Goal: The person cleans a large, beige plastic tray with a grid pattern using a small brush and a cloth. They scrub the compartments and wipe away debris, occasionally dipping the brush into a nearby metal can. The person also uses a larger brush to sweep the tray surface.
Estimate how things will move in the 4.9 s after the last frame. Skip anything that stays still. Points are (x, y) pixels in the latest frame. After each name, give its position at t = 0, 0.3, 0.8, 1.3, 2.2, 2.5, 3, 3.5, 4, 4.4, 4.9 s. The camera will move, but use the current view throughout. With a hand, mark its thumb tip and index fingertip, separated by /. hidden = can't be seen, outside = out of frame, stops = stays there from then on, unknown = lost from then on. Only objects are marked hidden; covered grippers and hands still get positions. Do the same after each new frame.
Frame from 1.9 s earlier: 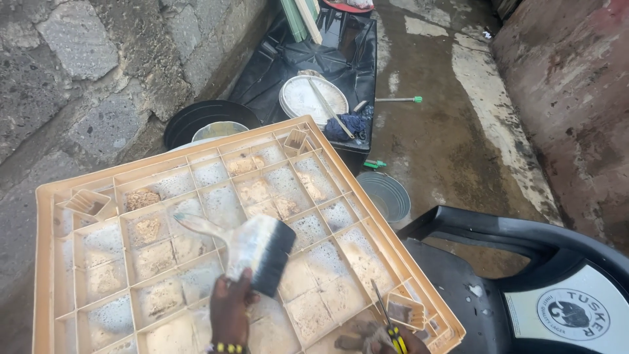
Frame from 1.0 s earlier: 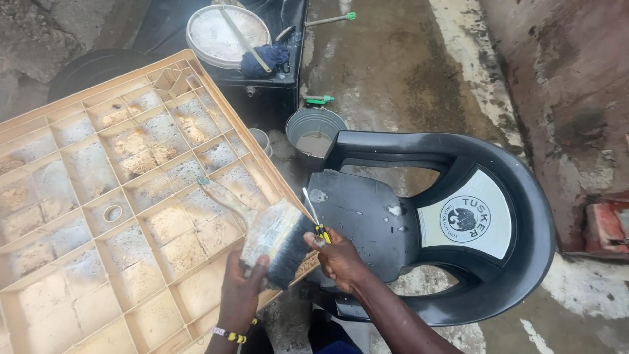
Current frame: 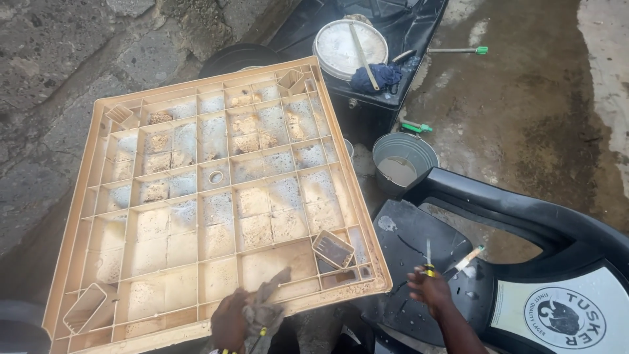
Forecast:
beige plastic grid tray: (215, 179) (211, 178) (197, 180) (183, 169) (191, 169) (185, 170) (178, 178) (196, 181) (211, 169) stops
wide paintbrush: (464, 263) (433, 246) stops
yellow and black screwdriver: (429, 265) (389, 241) hidden hidden (314, 189) (312, 191) (284, 234) (276, 294) (372, 281) (382, 278) (371, 288)
grey-brown rag: (263, 310) (239, 318) (165, 319) (135, 275) (274, 208) (273, 206) (273, 206) (273, 206) (232, 272) (234, 271) (250, 279)
left hand: (247, 296)/(247, 297) (208, 305)/(249, 285) (143, 313)/(148, 313) (103, 267)/(97, 267) (291, 263)/(277, 222) (283, 266)/(273, 225) (252, 308)/(256, 261) (216, 345)/(241, 310) (243, 294)/(243, 278) (251, 303)/(251, 292) (317, 295)/(321, 298)
right hand: (417, 269)/(417, 270) (379, 246)/(381, 247) unknown

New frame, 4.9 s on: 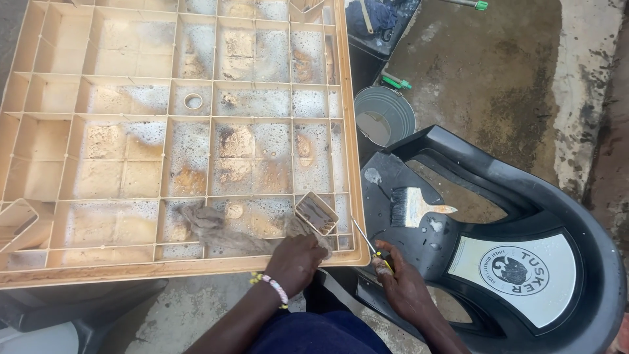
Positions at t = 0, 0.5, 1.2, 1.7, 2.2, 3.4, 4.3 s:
yellow and black screwdriver: (374, 252) (346, 247) (358, 256) (359, 248) (360, 251) (356, 245) (345, 237)
grey-brown rag: (231, 234) (232, 234) (241, 235) (254, 227) (258, 231) (252, 226) (249, 224)
left hand: (312, 256)/(315, 259) (295, 273)/(304, 256) (289, 259)/(296, 259) (329, 267)/(337, 260) (304, 239)/(298, 229) (336, 271)/(337, 252) (321, 266)/(342, 250)
right hand: (378, 261)/(375, 245) (346, 251)/(341, 257) (364, 259)/(360, 254) (365, 249)/(360, 250) (359, 252)/(360, 244) (358, 246)/(360, 258) (355, 231)/(366, 240)

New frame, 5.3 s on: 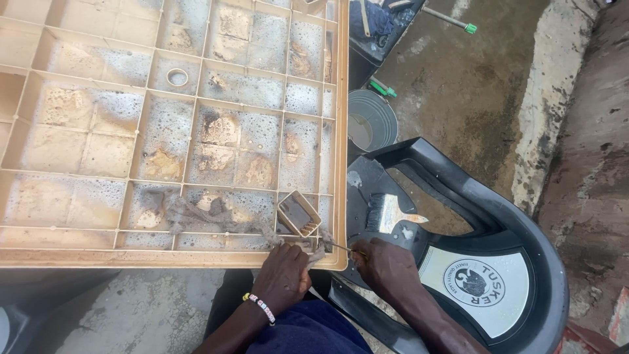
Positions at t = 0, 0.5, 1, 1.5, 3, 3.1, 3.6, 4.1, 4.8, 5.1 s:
yellow and black screwdriver: (349, 250) (345, 257) (321, 240) (338, 240) (333, 261) (341, 267) (336, 255) (343, 245) (338, 250) (334, 253)
left hand: (303, 275)/(302, 270) (308, 269)/(310, 247) (311, 259)/(319, 250) (310, 253)/(311, 246) (302, 269)/(316, 269) (298, 271)/(313, 271) (305, 267)/(312, 260) (307, 253)/(305, 255) (304, 258)/(313, 253) (304, 257)/(311, 251)
right hand: (349, 251)/(350, 249) (343, 260)/(343, 256) (334, 240)/(336, 244) (348, 243)/(345, 237) (334, 267)/(335, 264) (340, 268)/(339, 261) (340, 260)/(344, 269) (348, 234)/(354, 245) (342, 246)/(355, 251) (339, 245)/(351, 255)

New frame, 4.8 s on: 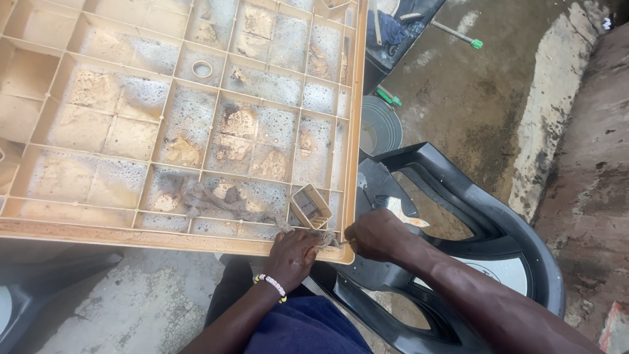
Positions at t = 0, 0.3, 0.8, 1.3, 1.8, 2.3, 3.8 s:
yellow and black screwdriver: (346, 242) (343, 244) (345, 246) (355, 253) (355, 253) (348, 252) (314, 203)
left hand: (312, 250)/(320, 245) (313, 248)/(319, 243) (311, 245)/(316, 238) (312, 247)/(317, 239) (318, 250)/(317, 243) (317, 250)/(316, 244) (302, 234)/(304, 218)
right hand: (351, 238)/(363, 244) (348, 237)/(359, 247) (350, 251)/(354, 258) (354, 250)/(354, 248) (352, 257)/(347, 253) (349, 255)/(347, 252) (328, 212)/(330, 213)

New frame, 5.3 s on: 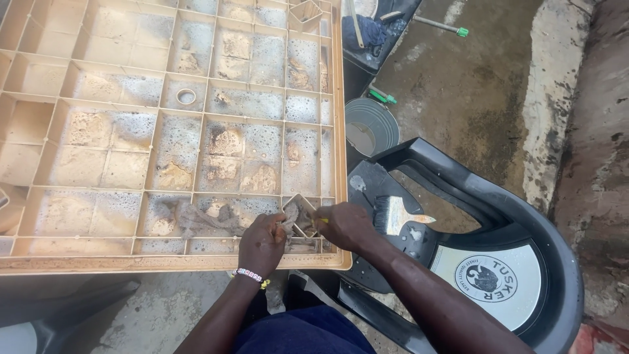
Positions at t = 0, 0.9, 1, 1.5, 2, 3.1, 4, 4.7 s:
yellow and black screwdriver: (318, 218) (316, 237) (312, 236) (306, 238) (322, 248) (295, 224) (306, 237) (318, 255)
grey-brown rag: (226, 220) (230, 232) (229, 232) (211, 223) (219, 223) (221, 218) (216, 221) (220, 229)
left hand: (281, 232)/(285, 221) (223, 265)/(227, 274) (214, 266)/(213, 277) (251, 240)/(240, 240) (278, 240)/(280, 232) (276, 240)/(272, 232) (276, 241)/(279, 232) (283, 269)/(281, 268)
right hand: (318, 223)/(313, 218) (317, 243)/(315, 234) (312, 242)/(309, 231) (305, 243)/(304, 230) (323, 250)/(320, 240) (300, 243)/(303, 237) (310, 249)/(307, 243) (324, 256)/(318, 248)

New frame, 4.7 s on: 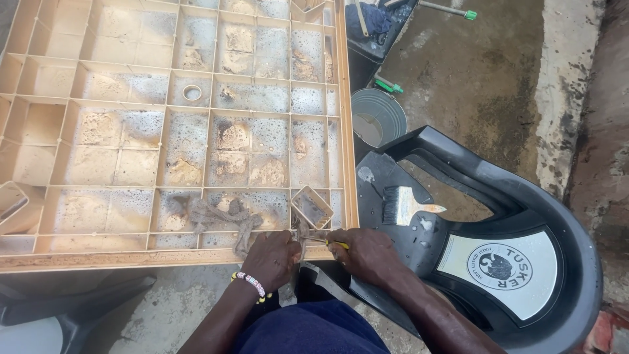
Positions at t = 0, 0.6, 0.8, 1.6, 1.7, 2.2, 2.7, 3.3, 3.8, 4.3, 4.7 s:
yellow and black screwdriver: (329, 242) (318, 242) (330, 236) (336, 239) (330, 241) (302, 238) hidden hidden (288, 233) (221, 241) (263, 218)
grey-brown rag: (231, 219) (231, 218) (230, 218) (232, 216) (230, 217) (230, 219) (226, 213) (220, 212) (221, 213) (203, 222) (199, 206)
left hand: (295, 257)/(293, 257) (288, 244)/(285, 242) (288, 240)/(287, 236) (275, 240)/(275, 229) (268, 239)/(268, 227) (238, 229)/(243, 221) (241, 234)/(245, 225) (246, 233)/(249, 224) (249, 239)/(252, 231) (180, 234)/(184, 220) (199, 209)/(192, 200)
right hand: (335, 243)/(329, 235) (319, 242)/(315, 236) (334, 238)/(330, 233) (337, 243)/(336, 253) (330, 247)/(330, 246) (307, 241)/(305, 236) (264, 220)/(268, 219) (263, 234)/(273, 233) (305, 235)/(303, 232) (216, 243)/(218, 237) (263, 224)/(264, 216)

